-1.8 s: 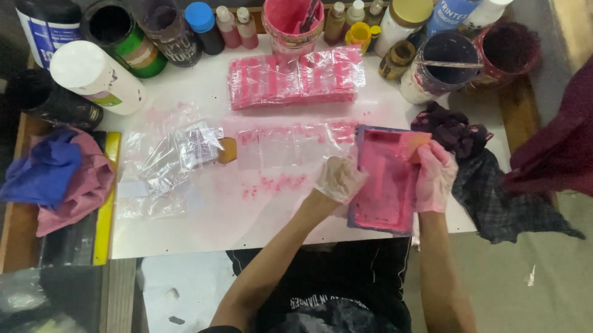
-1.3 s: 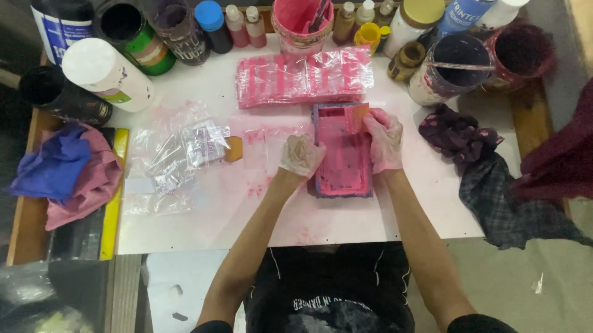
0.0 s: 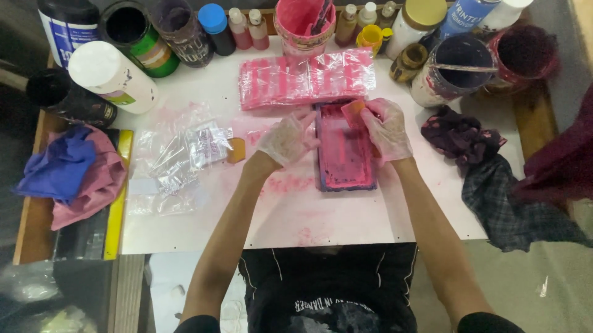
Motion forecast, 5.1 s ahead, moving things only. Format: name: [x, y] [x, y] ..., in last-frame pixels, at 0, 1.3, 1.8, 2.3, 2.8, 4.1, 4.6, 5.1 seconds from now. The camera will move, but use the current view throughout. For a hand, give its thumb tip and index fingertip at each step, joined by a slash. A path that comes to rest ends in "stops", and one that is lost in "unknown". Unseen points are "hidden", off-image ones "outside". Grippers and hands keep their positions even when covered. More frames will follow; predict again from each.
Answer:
small orange squeegee: [353, 111] [339, 123] [342, 168] [336, 114] [337, 122] [340, 140] [340, 132] [341, 162]
left hand: [325, 135]/[319, 117] [333, 177]/[326, 120] [332, 175]/[326, 117] [334, 178]/[325, 118] [330, 188]/[325, 120] stops
right hand: [361, 110]/[362, 105] [345, 129]/[345, 125] [353, 187]/[351, 172] [342, 116]/[344, 119] [344, 124]/[343, 128] [339, 149]/[343, 145] [346, 140]/[349, 143] [343, 153]/[346, 157]

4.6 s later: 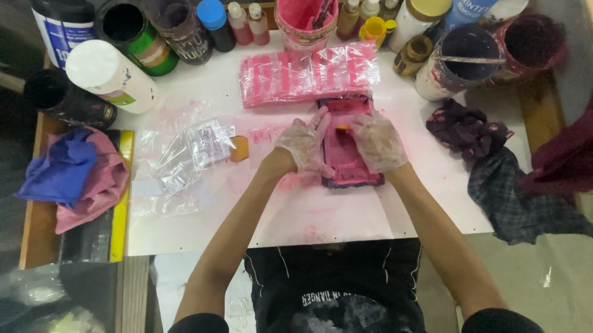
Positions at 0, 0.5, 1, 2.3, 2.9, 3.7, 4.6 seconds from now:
pink-inked screen printing frame: [349, 142] [349, 142] [349, 142] [349, 142] [349, 142] [402, 141] [415, 141]
small orange squeegee: [344, 129] [347, 159] [343, 116] [348, 100] [324, 104] stops
left hand: [335, 183]/[326, 117] [334, 182]/[327, 118] [335, 180]/[328, 117] [334, 183]/[327, 118] [329, 153]/[317, 125] [310, 150]/[308, 130] [363, 157]/[371, 127]
right hand: [350, 136]/[353, 139] [348, 149]/[351, 153] [343, 118]/[346, 122] [353, 103]/[354, 98] [368, 134]/[372, 134] [420, 138]/[424, 135] [435, 140]/[439, 135]

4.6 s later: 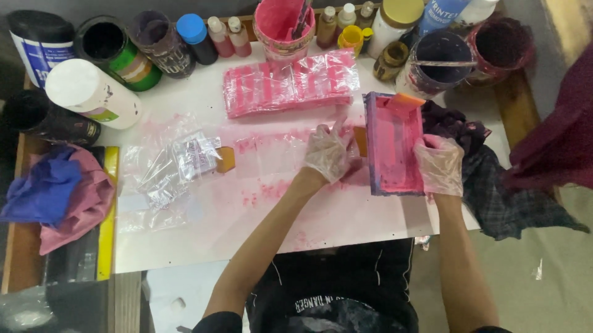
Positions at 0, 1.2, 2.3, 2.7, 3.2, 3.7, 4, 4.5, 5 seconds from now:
pink-inked screen printing frame: [396, 144] [305, 151] stops
small orange squeegee: [405, 105] [405, 105] [405, 105] [405, 105] [301, 110] [298, 115] [299, 112] [303, 168] [293, 121]
left hand: [347, 162]/[353, 132] [292, 149]/[277, 136] [291, 149]/[274, 133] [279, 155]/[272, 126] [297, 181]/[279, 127] [294, 178]/[277, 127] [294, 176]/[277, 127] [290, 172]/[280, 126] [288, 173]/[282, 126]
right hand: [415, 142]/[419, 137] [323, 144]/[330, 143] [324, 143]/[330, 139] [332, 133]/[339, 130] [311, 117]/[308, 107] [303, 115]/[307, 114] [305, 116]/[310, 116] [313, 173]/[310, 165] [302, 119]/[307, 125]

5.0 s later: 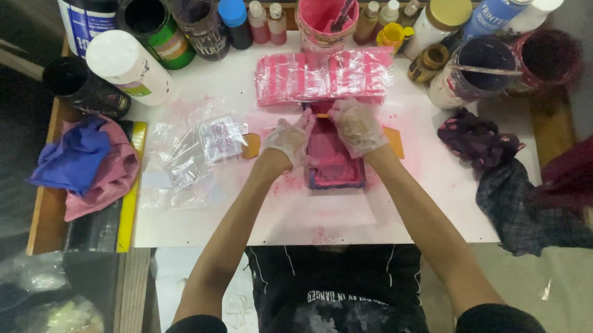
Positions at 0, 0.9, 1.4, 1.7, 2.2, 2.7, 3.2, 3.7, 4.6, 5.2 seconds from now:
small orange squeegee: [325, 116] [327, 113] [333, 168] [329, 115] [334, 170] [334, 162] [329, 136] [333, 150] [332, 160] [328, 129]
right hand: [333, 114]/[336, 120] [330, 113]/[336, 110] [340, 170]/[343, 170] [333, 118]/[335, 122] [341, 175]/[341, 169] [340, 170]/[341, 159] [328, 138]/[333, 134] [342, 152]/[338, 145] [335, 169]/[334, 165] [330, 147]/[327, 140]

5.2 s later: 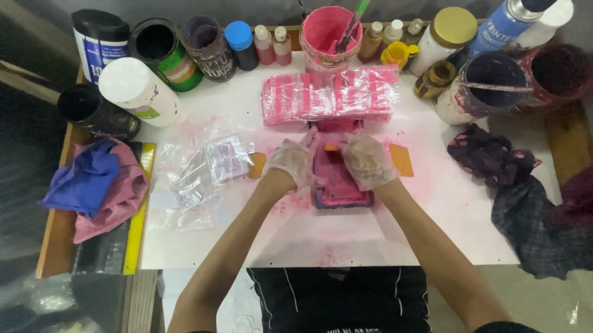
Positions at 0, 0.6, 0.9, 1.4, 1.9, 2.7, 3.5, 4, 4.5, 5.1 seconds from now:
pink-inked screen printing frame: [341, 164] [341, 164] [341, 164] [341, 164] [341, 164] [341, 164] [342, 168] [337, 168] [300, 174] [300, 168]
small orange squeegee: [335, 148] [336, 158] [329, 131] [339, 195] [340, 131] [336, 128] stops
left hand: [321, 187]/[318, 138] [322, 190]/[319, 138] [323, 187]/[317, 137] [326, 189]/[320, 137] [324, 189]/[319, 136] [326, 186]/[322, 138] [333, 152]/[317, 147] [316, 157]/[310, 155] [295, 158]/[289, 152] [287, 142]/[280, 144]
right hand: [337, 166]/[333, 158] [335, 169]/[337, 161] [325, 137]/[333, 135] [341, 199]/[341, 189] [345, 134]/[344, 131] [421, 116]/[405, 106] [414, 137]/[403, 107] [404, 122]/[396, 101] [418, 135]/[400, 106] [380, 149]/[388, 138]

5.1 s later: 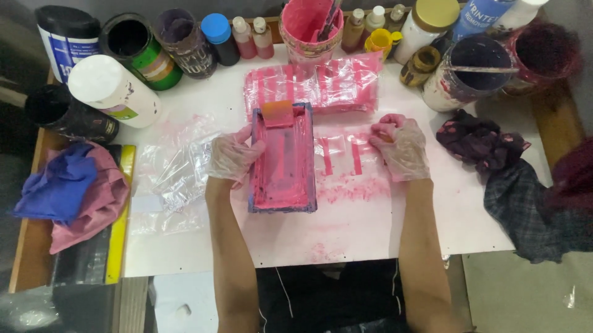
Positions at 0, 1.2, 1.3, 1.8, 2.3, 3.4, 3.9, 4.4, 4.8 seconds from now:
pink-inked screen printing frame: [283, 159] [322, 151] [330, 138] [343, 122] [297, 155] stops
small orange squeegee: [277, 114] [322, 104] [331, 89] [353, 78] [294, 120] [286, 121] [278, 122] [287, 175] [286, 165]
left hand: [267, 132]/[261, 136] [308, 128]/[297, 124] [308, 112]/[311, 96] [320, 109]/[306, 107] [279, 150]/[267, 149] [275, 149]/[261, 142] [281, 142]/[268, 128] [276, 149]/[264, 134] [273, 150]/[262, 134]
right hand: [366, 138]/[374, 125] [339, 102]/[333, 86] [346, 86]/[348, 77] [364, 79]/[367, 74] [301, 121]/[303, 114] [293, 123]/[296, 116] [289, 127]/[291, 123] [301, 175]/[300, 171] [290, 161]/[298, 157]

